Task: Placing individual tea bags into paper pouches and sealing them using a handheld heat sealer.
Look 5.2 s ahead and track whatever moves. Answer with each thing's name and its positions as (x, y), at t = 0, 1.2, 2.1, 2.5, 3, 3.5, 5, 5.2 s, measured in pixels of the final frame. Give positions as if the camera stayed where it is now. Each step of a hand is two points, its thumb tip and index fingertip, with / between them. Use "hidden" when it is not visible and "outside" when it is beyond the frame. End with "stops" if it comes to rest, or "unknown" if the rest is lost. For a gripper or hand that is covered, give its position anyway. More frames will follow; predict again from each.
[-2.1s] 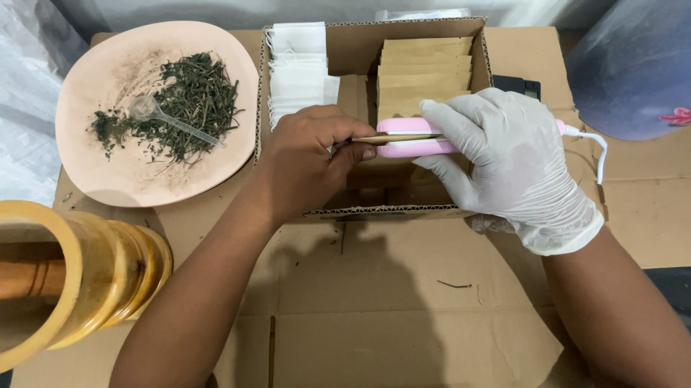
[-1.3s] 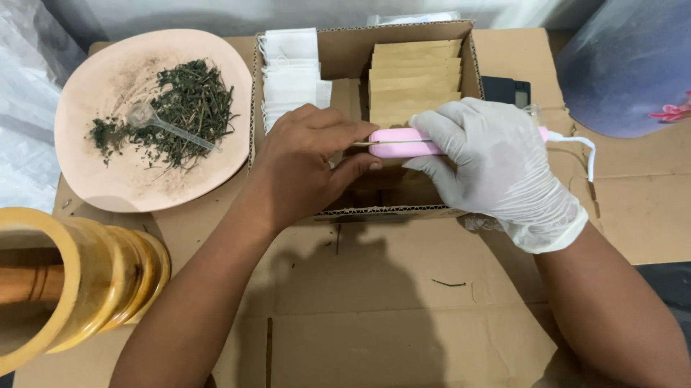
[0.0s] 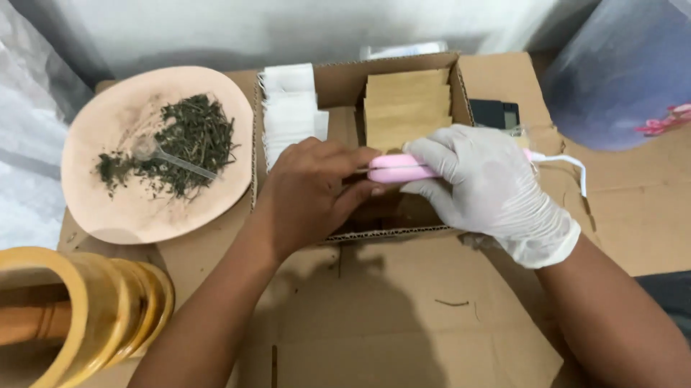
left hand: (378, 188)/(378, 157) (368, 193)/(367, 155) (359, 188)/(366, 169) (351, 183)/(362, 172) (355, 183)/(364, 169) (349, 185)/(359, 148) (384, 200)/(367, 174) (383, 195)/(365, 178)
right hand: (409, 172)/(414, 158) (414, 167)/(421, 162) (424, 168)/(421, 162) (406, 176)/(409, 138) (423, 166)/(407, 140) (400, 176)/(394, 128) (401, 172)/(400, 148) (400, 173)/(399, 146)

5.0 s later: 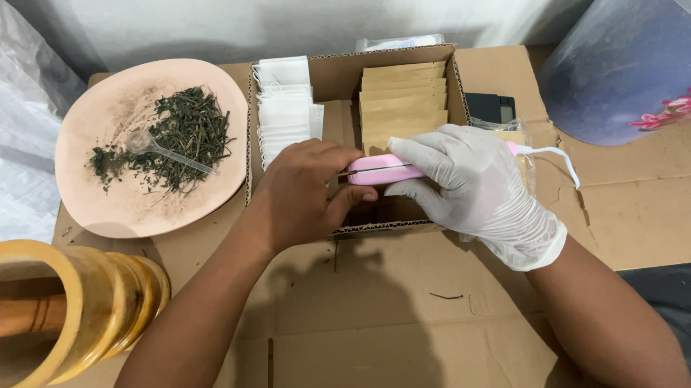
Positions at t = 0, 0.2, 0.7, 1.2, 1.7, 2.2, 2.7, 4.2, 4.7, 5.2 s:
left hand: (380, 195)/(363, 170) (379, 190)/(360, 173) (371, 185)/(353, 174) stops
right hand: (396, 168)/(396, 144) (396, 168)/(395, 142) (390, 175)/(409, 152) (397, 173)/(423, 163) (395, 171)/(416, 155) stops

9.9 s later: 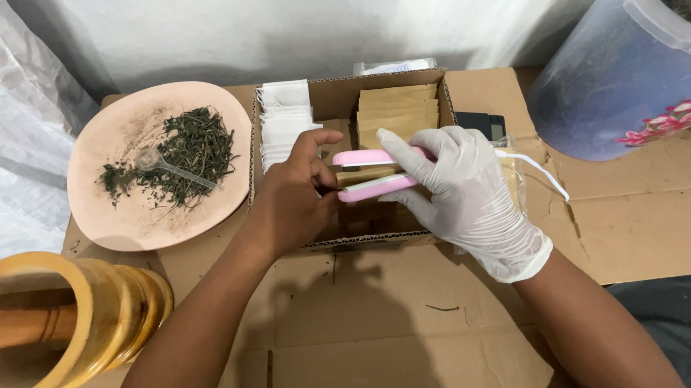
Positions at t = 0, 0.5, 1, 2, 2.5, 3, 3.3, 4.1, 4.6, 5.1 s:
pink handheld heat sealer: (394, 172) (395, 167) (391, 176) (388, 179) (388, 179) (387, 183) stops
left hand: (340, 197)/(338, 140) (336, 198)/(334, 145) (335, 197)/(339, 140) (358, 212)/(350, 170) (368, 206)/(356, 174) (366, 204)/(350, 185) (365, 202)/(348, 189) (356, 193)/(357, 179) (369, 208)/(361, 172) (367, 205)/(358, 181)
right hand: (395, 178)/(382, 135) (403, 179)/(399, 129) (387, 187)/(391, 142) (391, 182)/(389, 151) (391, 181)/(390, 152) (391, 183)/(390, 160) (387, 187)/(390, 151) (400, 187)/(411, 178) (397, 187)/(409, 179) (398, 189)/(404, 176)

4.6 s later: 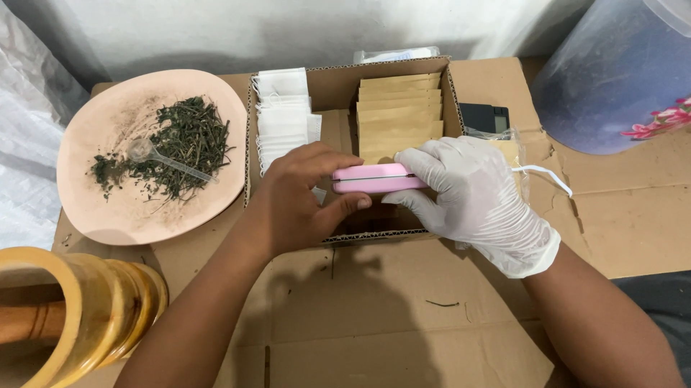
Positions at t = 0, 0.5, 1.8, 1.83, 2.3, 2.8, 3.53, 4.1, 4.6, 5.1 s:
left hand: (370, 202)/(361, 165) (367, 199)/(358, 174) (338, 195)/(347, 131) (339, 193)/(347, 131) (342, 192)/(352, 141) (370, 204)/(360, 162) (365, 202)/(357, 172) stops
right hand: (399, 181)/(411, 172) (399, 183)/(405, 169) (385, 188)/(399, 152) (385, 188)/(400, 153) (388, 184)/(402, 157) (394, 181)/(410, 170) stops

